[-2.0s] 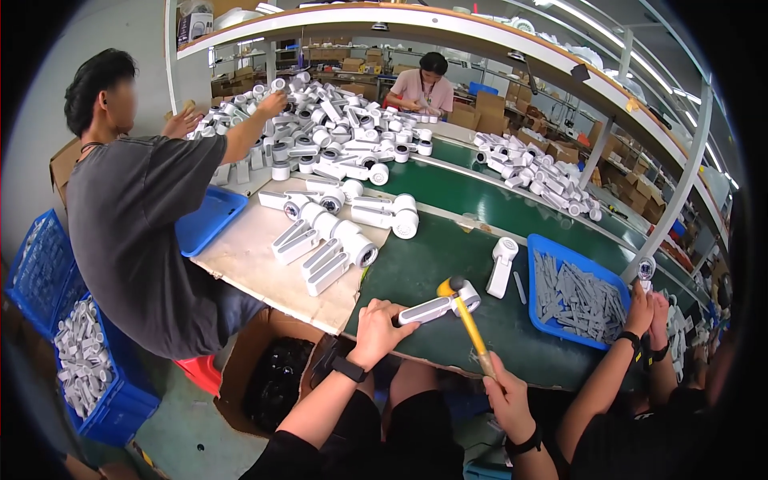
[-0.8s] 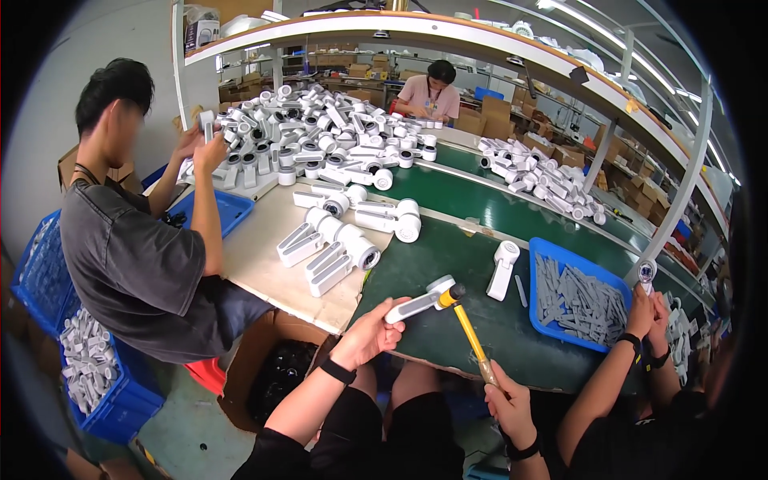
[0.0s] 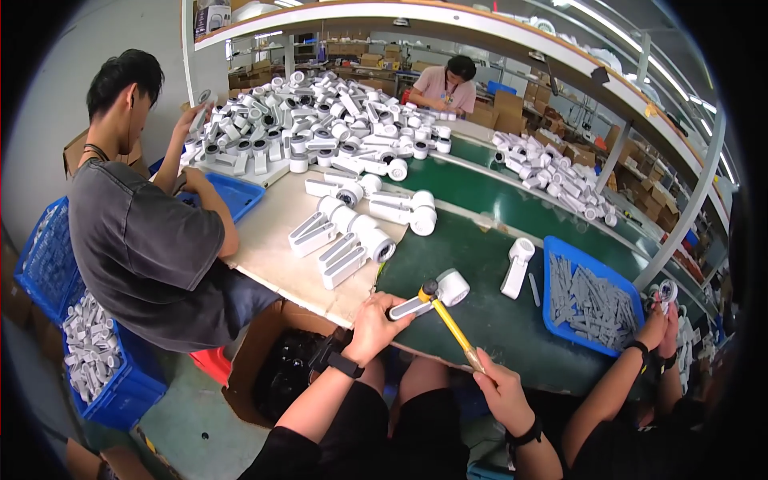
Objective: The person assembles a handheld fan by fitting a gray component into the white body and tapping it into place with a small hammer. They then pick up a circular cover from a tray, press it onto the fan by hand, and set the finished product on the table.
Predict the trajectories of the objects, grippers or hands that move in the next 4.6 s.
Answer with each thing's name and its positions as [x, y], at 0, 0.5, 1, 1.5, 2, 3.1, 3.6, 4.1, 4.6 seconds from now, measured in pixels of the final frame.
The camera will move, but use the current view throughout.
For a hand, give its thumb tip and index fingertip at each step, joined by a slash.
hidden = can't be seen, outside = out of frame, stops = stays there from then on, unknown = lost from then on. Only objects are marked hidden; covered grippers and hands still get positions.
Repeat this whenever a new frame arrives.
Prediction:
small yellow-handled hammer: [452, 324] [467, 321] [441, 331] [473, 314] [453, 330] [520, 372] [499, 367] [487, 346] [507, 358]
white handheld fan body: [430, 299] [431, 297] [433, 298] [431, 298] [433, 287] [392, 245] stops
white handheld fan body: [517, 266] [517, 266] [517, 266] [517, 266] [517, 266] [515, 270] [481, 294] [466, 311] [444, 292]
left hand: [410, 317]/[402, 306] [411, 315]/[404, 305] [411, 319]/[401, 308] [411, 319]/[402, 308] [414, 304]/[411, 282] [486, 295]/[490, 264] [439, 311]/[440, 288] [437, 324]/[431, 311] [406, 299]/[418, 308]
right hand: [479, 377]/[481, 348] [488, 373]/[494, 345] [465, 391]/[467, 361] [484, 377]/[489, 348] [472, 384]/[477, 356] [512, 423]/[525, 402] [497, 424]/[508, 400] [492, 407]/[503, 379] [503, 417]/[514, 392]

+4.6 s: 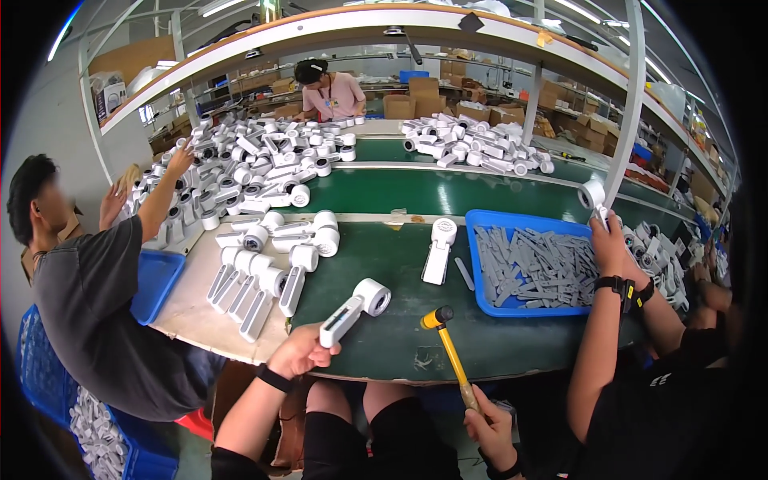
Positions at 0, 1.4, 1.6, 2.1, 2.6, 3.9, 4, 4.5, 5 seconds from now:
small yellow-handled hammer: [452, 354] [493, 360] [484, 362] [458, 370] [454, 369] [425, 357] [412, 345] [386, 312] [384, 308]
gray plastic strip: [464, 274] [452, 292] [437, 306] [331, 295] [332, 313] stops
left hand: [328, 325]/[343, 330] [444, 306]/[441, 294] [419, 319]/[417, 315] [320, 305]/[326, 307] [322, 324]/[321, 316] [334, 315]/[332, 308] stops
right hand: [467, 415]/[473, 386] [498, 415]/[506, 390] [494, 418]/[501, 393] [474, 424]/[478, 398] [471, 425]/[474, 398] [452, 413]/[452, 384] [444, 399]/[442, 371] [421, 369]/[416, 338] [423, 364]/[418, 334]

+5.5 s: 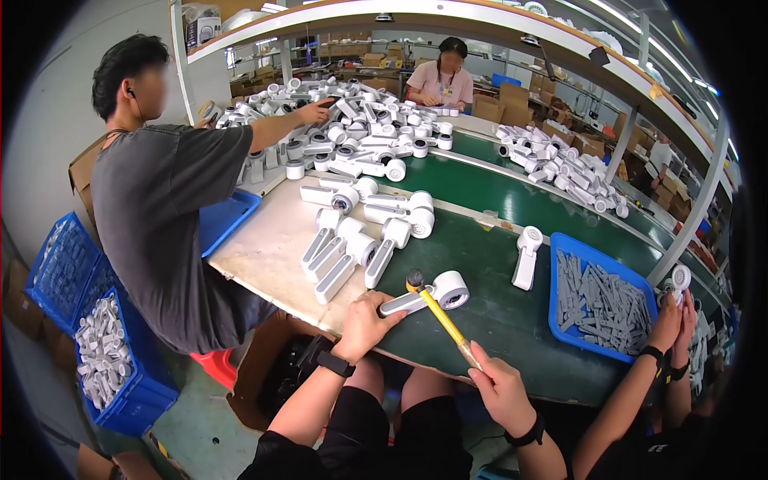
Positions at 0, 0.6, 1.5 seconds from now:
right hand: [479, 375]/[481, 343] [472, 379]/[470, 347] [464, 388]/[465, 360]

